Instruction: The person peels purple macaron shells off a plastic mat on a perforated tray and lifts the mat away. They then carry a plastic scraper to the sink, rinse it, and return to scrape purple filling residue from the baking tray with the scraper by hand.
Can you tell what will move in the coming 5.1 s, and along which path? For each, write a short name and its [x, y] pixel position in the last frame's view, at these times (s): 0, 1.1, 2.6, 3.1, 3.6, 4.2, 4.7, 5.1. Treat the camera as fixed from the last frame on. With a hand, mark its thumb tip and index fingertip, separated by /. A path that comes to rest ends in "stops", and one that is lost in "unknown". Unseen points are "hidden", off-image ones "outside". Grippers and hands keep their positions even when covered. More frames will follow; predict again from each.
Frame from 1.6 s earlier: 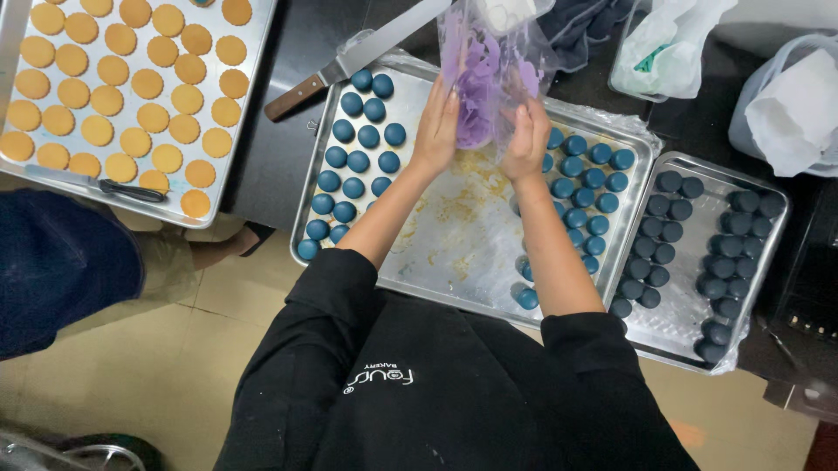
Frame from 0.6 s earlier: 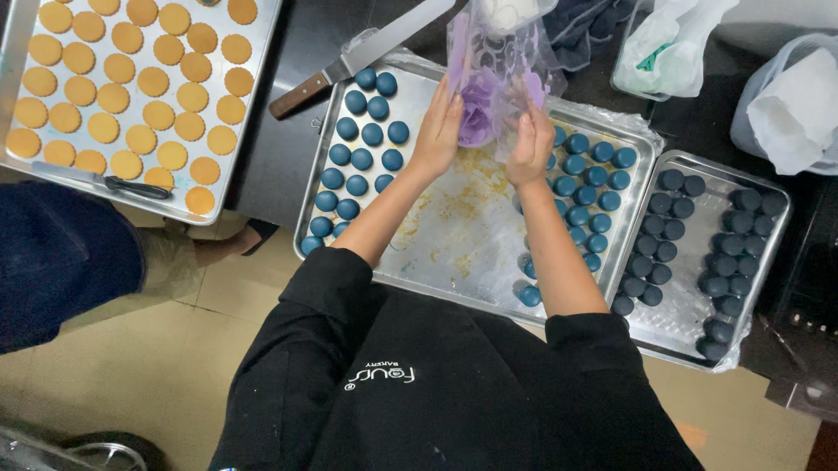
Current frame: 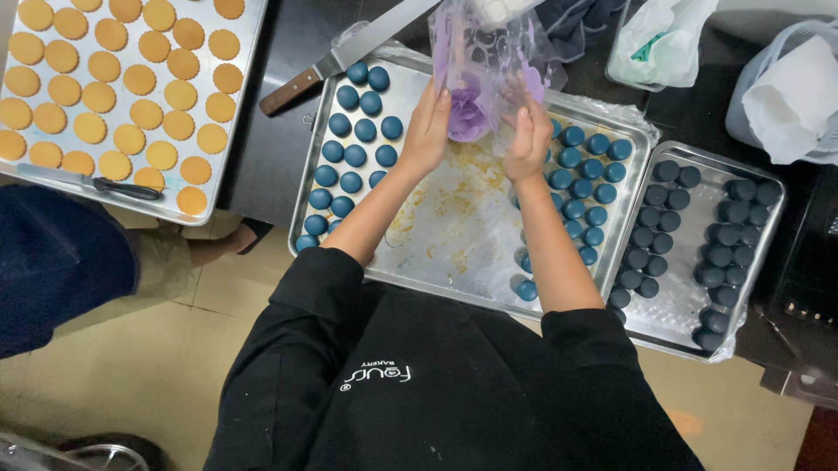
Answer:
clear plastic mat with purple smears: [487, 65] [489, 64] [491, 70] [451, 206] [492, 250] [610, 330] [650, 392] [574, 331]
left hand: [445, 93]/[447, 64] [449, 92]/[449, 61] [397, 58]/[409, 43] [403, 218]/[415, 199] [447, 260]/[453, 241] [598, 319]/[599, 303] [632, 339]/[633, 350] [514, 303]/[523, 311]
right hand: [525, 107]/[520, 75] [525, 109]/[523, 76] [552, 85]/[555, 61] [530, 189]/[525, 173] [574, 256]/[566, 241] [682, 375]/[678, 358] [672, 453]/[677, 443] [652, 381]/[648, 364]

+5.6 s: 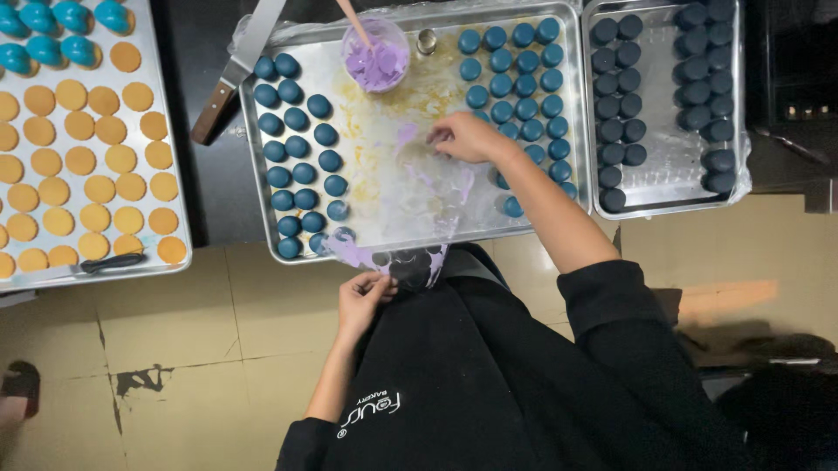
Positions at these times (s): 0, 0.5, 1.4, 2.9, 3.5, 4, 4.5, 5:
clear plastic mat with purple smears: [406, 209] [414, 201] [496, 204] hidden hidden hidden hidden hidden
left hand: [385, 279]/[389, 278] [428, 275]/[431, 275] [582, 277]/[576, 273] outside outside outside outside outside
right hand: [439, 148]/[429, 141] [447, 137]/[442, 116] [712, 293]/[710, 287] outside outside outside outside outside

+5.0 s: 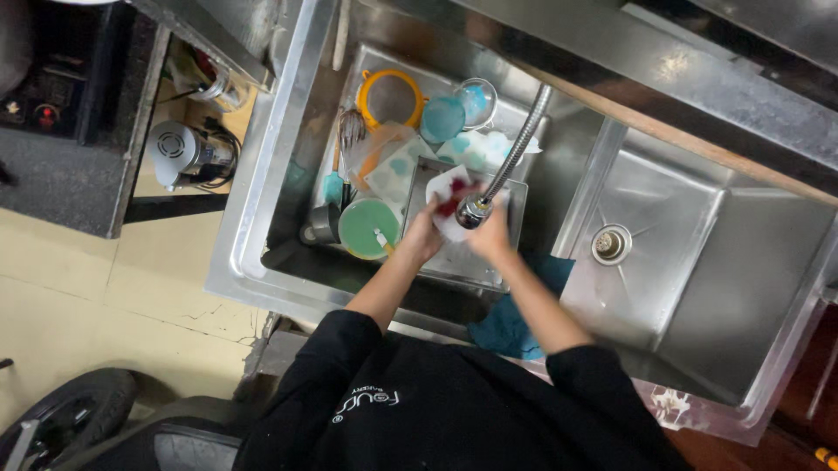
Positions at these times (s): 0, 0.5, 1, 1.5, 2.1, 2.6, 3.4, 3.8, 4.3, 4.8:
white plastic scraper: [450, 201] [417, 241] [410, 304] [383, 293] [407, 295] [407, 295] [383, 268] [442, 252] [447, 240] [413, 235]
dark red scrubbing cloth: [453, 199] [422, 213] [429, 236] [424, 263] [448, 220] [452, 201] [433, 231] [498, 153] [532, 48] [532, 48]
left hand: [438, 189]/[458, 189] [406, 216]/[429, 214] [402, 270]/[396, 259] [376, 268]/[370, 259] [401, 260]/[430, 263] [405, 291]/[411, 268] [378, 240]/[412, 248] [448, 248]/[450, 233] [441, 241]/[435, 232] [396, 236]/[395, 226]
right hand: [456, 206]/[453, 190] [401, 234]/[400, 220] [387, 255]/[389, 243] [379, 287]/[374, 285] [398, 267]/[401, 249] [400, 251]/[394, 237] [369, 283]/[371, 248] [479, 155]/[483, 159] [468, 81]/[463, 77] [451, 38]/[443, 23]

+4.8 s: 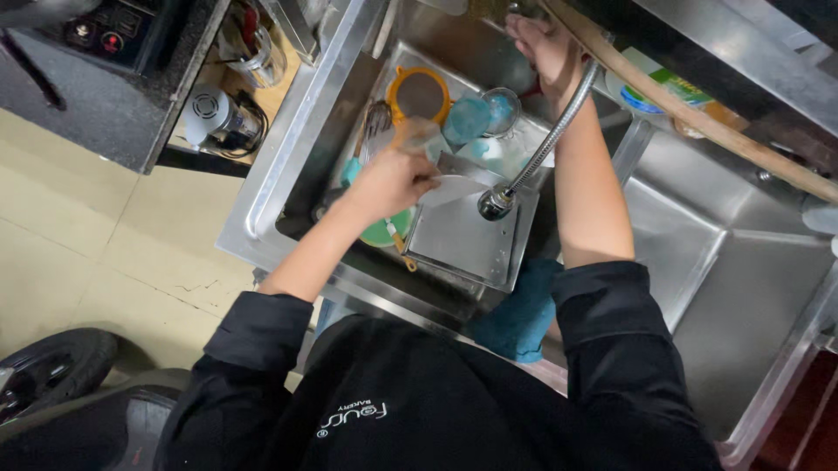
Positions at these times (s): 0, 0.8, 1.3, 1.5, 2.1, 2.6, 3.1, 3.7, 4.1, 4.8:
white plastic scraper: [452, 188] outside hidden [651, 459] [704, 429] [658, 386] [682, 378] [599, 371] [637, 357] [593, 357]
left hand: [435, 186]/[435, 178] outside/[813, 465] unknown
right hand: [512, 13]/[505, 1] [759, 415]/[756, 411] outside outside outside [676, 399]/[677, 407] [690, 392]/[690, 394] [618, 366]/[623, 359] [649, 352]/[659, 355] [627, 366]/[621, 348]

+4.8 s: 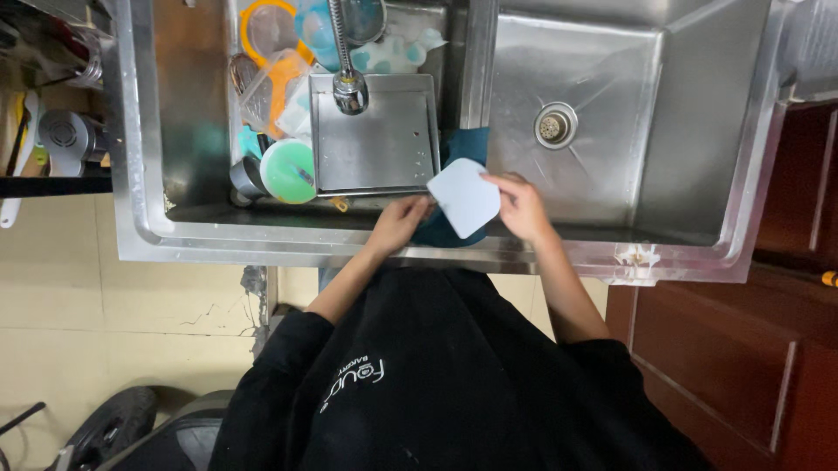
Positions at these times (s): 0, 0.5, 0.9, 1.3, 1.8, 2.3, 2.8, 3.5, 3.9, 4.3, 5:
white plastic scraper: [463, 198] [459, 159] [458, 143] [470, 164] [474, 179] [440, 173] [464, 201] [337, 228] [164, 302] [6, 376] outside
left hand: [430, 207]/[432, 204] [449, 202]/[448, 179] [456, 175]/[458, 190] [461, 202]/[445, 215] [449, 179]/[450, 192] [427, 182]/[416, 189] [426, 201]/[446, 187] [303, 254]/[306, 245] [127, 334]/[147, 316] outside outside
right hand: [500, 191]/[486, 175] [471, 175]/[479, 178] [489, 166]/[486, 176] [484, 170]/[484, 176] [511, 183]/[505, 173] [513, 187]/[516, 185] [463, 234]/[476, 218] [498, 272]/[435, 241] [239, 321]/[230, 301] [76, 370]/[81, 364] [23, 382]/[27, 374]

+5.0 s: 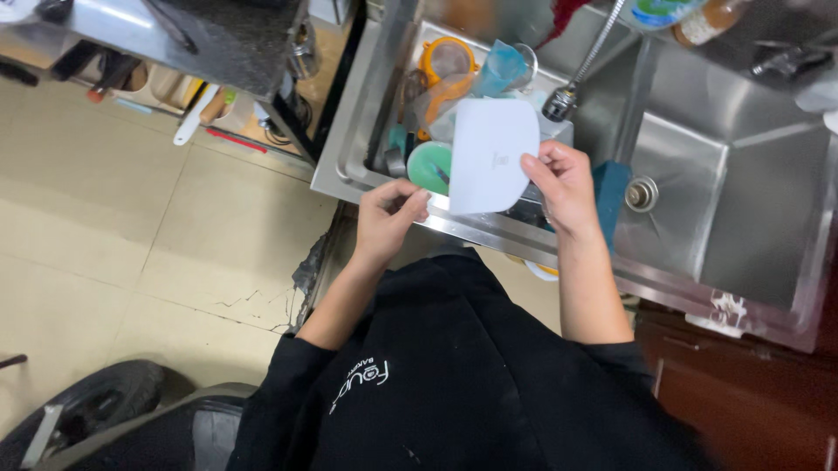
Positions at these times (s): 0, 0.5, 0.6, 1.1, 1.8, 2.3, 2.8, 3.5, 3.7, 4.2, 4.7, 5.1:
white plastic scraper: [494, 156] [431, 146] [378, 149] [36, 143] [270, 164] [409, 149] [360, 154] outside outside outside outside outside
left hand: [423, 195]/[426, 201] [265, 303]/[260, 289] [262, 319]/[254, 310] [159, 284]/[175, 294] [224, 159]/[241, 155] [381, 168]/[377, 159] [325, 178]/[335, 179] outside outside outside outside outside
right hand: [526, 166]/[524, 163] [453, 136]/[455, 137] [397, 137]/[404, 136] [45, 119]/[63, 119] [282, 141]/[291, 147] [473, 135]/[476, 136] [464, 94]/[458, 86] outside outside outside outside outside

